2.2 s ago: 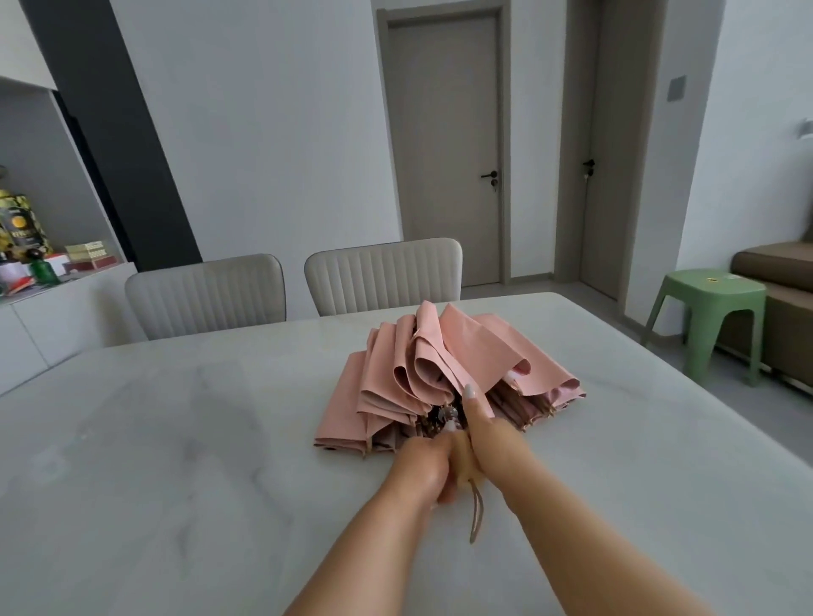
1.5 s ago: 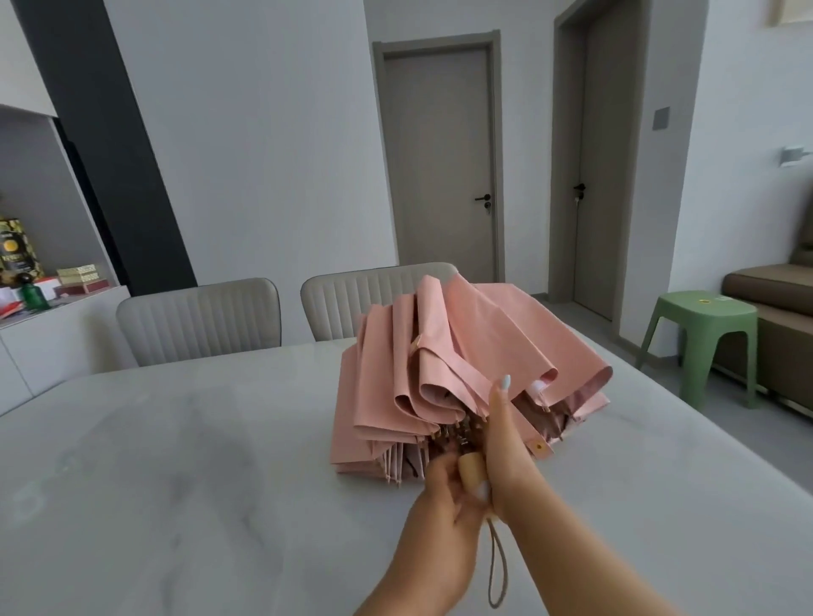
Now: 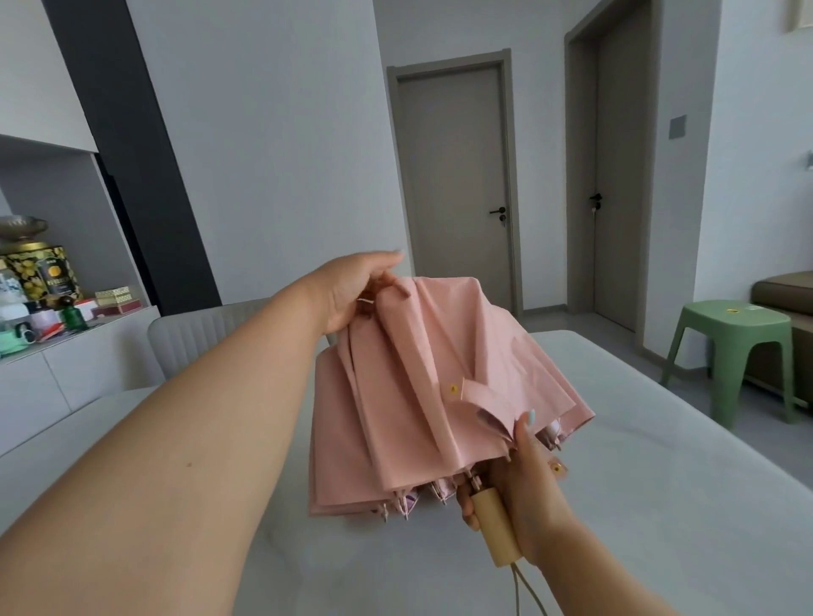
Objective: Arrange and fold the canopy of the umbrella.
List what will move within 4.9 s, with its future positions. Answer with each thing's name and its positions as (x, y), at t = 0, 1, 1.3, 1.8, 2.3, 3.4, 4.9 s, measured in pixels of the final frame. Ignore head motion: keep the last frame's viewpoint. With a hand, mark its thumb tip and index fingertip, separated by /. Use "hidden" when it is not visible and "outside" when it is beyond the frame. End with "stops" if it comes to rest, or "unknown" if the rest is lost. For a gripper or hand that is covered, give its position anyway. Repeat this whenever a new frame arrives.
pink folding umbrella: (434, 391) (432, 395) (456, 411) (454, 399) (462, 390) (468, 381) (449, 387)
left hand: (407, 255)/(408, 297) (392, 275)/(392, 262) (472, 328)/(463, 344) (418, 316)/(414, 371) (393, 363)/(367, 412) (409, 335)/(396, 303) (429, 231)/(423, 267)
right hand: (519, 410)/(451, 450) (519, 404)/(441, 436) (516, 404)/(447, 447) (492, 435)/(458, 453) (468, 431)/(463, 457) (467, 420)/(473, 456) (433, 457)/(448, 464)

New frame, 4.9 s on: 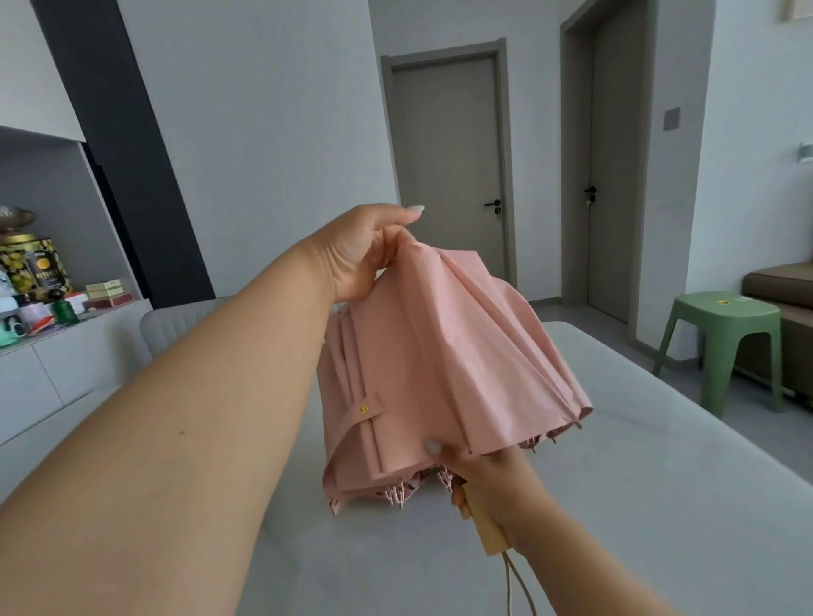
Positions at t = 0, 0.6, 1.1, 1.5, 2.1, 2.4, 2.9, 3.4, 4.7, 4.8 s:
pink folding umbrella: (442, 375) (440, 386) (439, 388) (449, 389) (456, 384) (464, 382) (454, 374) (444, 375) (448, 385) (447, 384)
left hand: (422, 219)/(416, 255) (417, 261)/(419, 242) (416, 260)/(415, 243) (435, 257)/(399, 291) (382, 319)/(349, 313) (447, 313)/(441, 270) (417, 311)/(390, 347) (402, 331)/(380, 356) (456, 254)/(439, 279) (461, 244)/(445, 282)
right hand: (426, 444)/(442, 451) (419, 453)/(436, 455) (416, 461)/(434, 449) (412, 469)/(430, 462) (437, 432)/(452, 464) (434, 434)/(448, 471) (438, 426)/(449, 466) (424, 434)/(443, 426) (426, 460)/(436, 490) (427, 461)/(437, 481)

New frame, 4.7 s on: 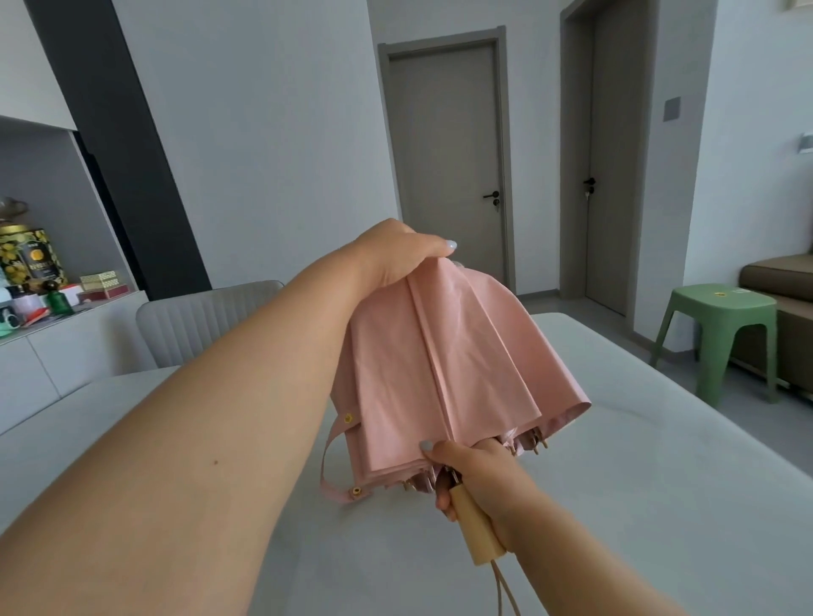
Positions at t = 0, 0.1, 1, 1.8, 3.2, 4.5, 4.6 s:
left hand: (453, 242)/(436, 268) (457, 233)/(442, 272) (415, 252)/(410, 264) (415, 258)/(425, 254) (425, 247)/(417, 252) (409, 259)/(414, 246) (400, 252)/(408, 234)
right hand: (422, 449)/(432, 478) (423, 450)/(433, 470) (413, 457)/(418, 465) (416, 454)/(427, 453) (411, 449)/(426, 446) (410, 458)/(425, 462) (409, 456)/(421, 445)

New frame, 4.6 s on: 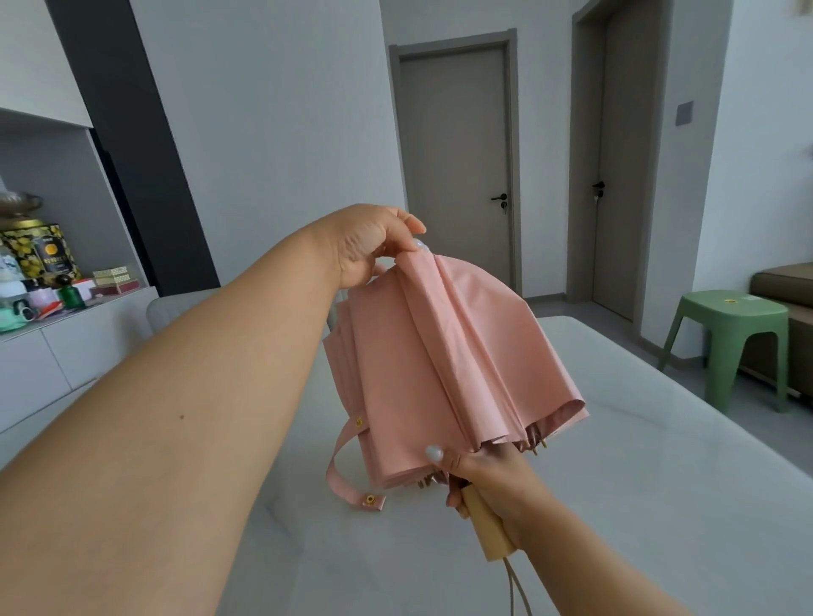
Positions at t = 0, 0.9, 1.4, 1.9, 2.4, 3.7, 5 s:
pink folding umbrella: (442, 372) (479, 362) (476, 362) (461, 363) (445, 370) (445, 369) (434, 372)
left hand: (413, 252)/(422, 235) (440, 366)/(424, 372) (446, 359)/(417, 350) (428, 248)/(415, 257) (413, 225)/(408, 249) (394, 244)/(411, 239) (403, 249)/(397, 238)
right hand: (420, 456)/(431, 445) (454, 436)/(444, 436) (440, 426)/(448, 448) (435, 431)/(447, 443) (424, 452)/(438, 439) (429, 455)/(438, 437) (425, 463)/(432, 442)

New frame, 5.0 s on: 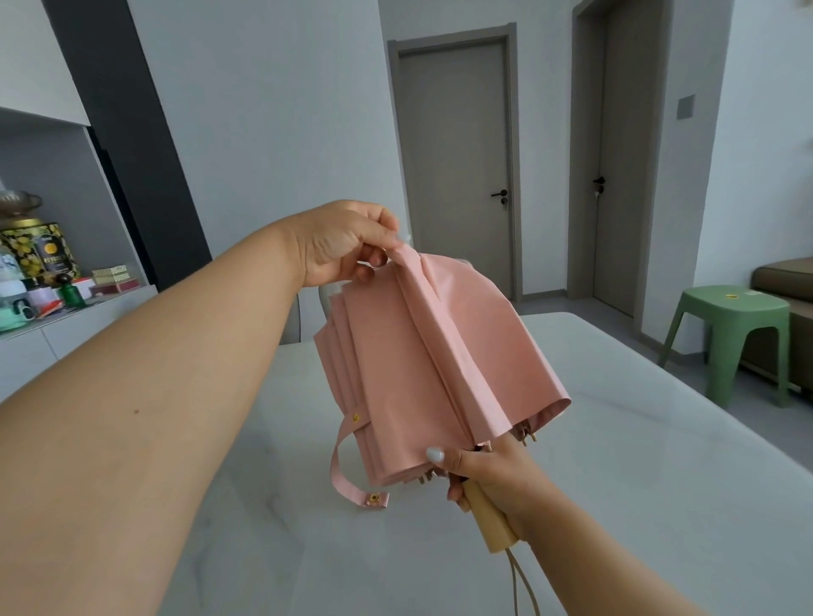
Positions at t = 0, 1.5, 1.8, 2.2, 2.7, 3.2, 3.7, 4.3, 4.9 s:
pink folding umbrella: (432, 368) (470, 362) (469, 359) (455, 364) (466, 361) (466, 359) (470, 357) (462, 356) (461, 362)
left hand: (400, 245)/(394, 234) (414, 289)/(408, 263) (450, 311)/(389, 314) (424, 323)/(421, 339) (424, 322)/(421, 338) (407, 319)/(406, 345) (431, 211)/(412, 266) (432, 247)/(423, 252) (448, 241)/(435, 252)
right hand: (422, 459)/(430, 438) (443, 415)/(453, 441) (450, 410)/(453, 435) (435, 419)/(430, 447) (434, 428)/(441, 437) (441, 434)/(442, 454) (442, 435)/(453, 452) (444, 438)/(450, 456) (453, 452)/(445, 470)

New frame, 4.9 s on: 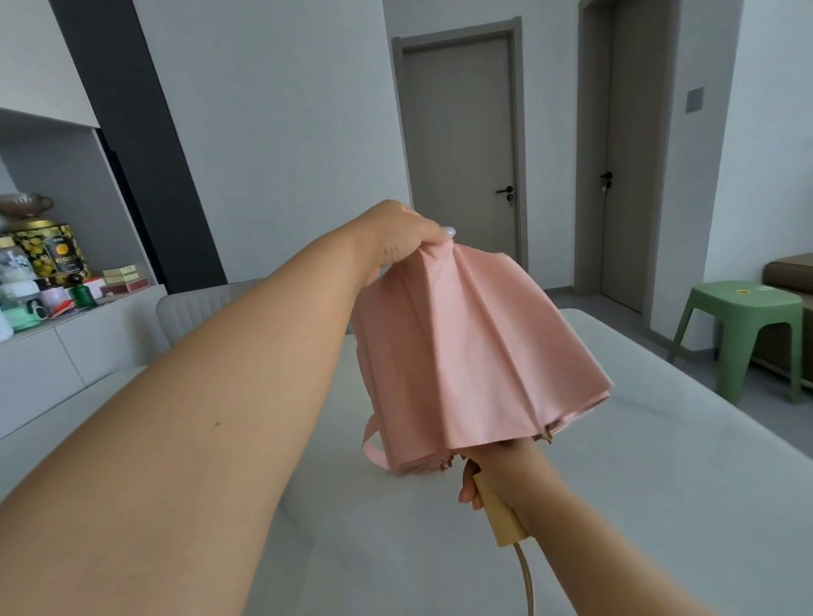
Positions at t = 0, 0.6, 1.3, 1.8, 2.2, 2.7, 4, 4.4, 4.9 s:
left hand: (454, 237)/(441, 248) (424, 240)/(422, 211) (386, 270)/(390, 271) (376, 281)/(367, 272) (459, 307)/(392, 324) (437, 310)/(424, 332) (443, 216)/(442, 250) (411, 203)/(400, 237) (426, 230)/(432, 213)
right hand: (460, 447)/(452, 466) (454, 437)/(454, 460) (444, 445)/(451, 444) (441, 417)/(444, 443) (450, 414)/(457, 433) (435, 422)/(453, 414) (445, 445)/(446, 458) (449, 442)/(449, 460) (448, 439)/(449, 444)

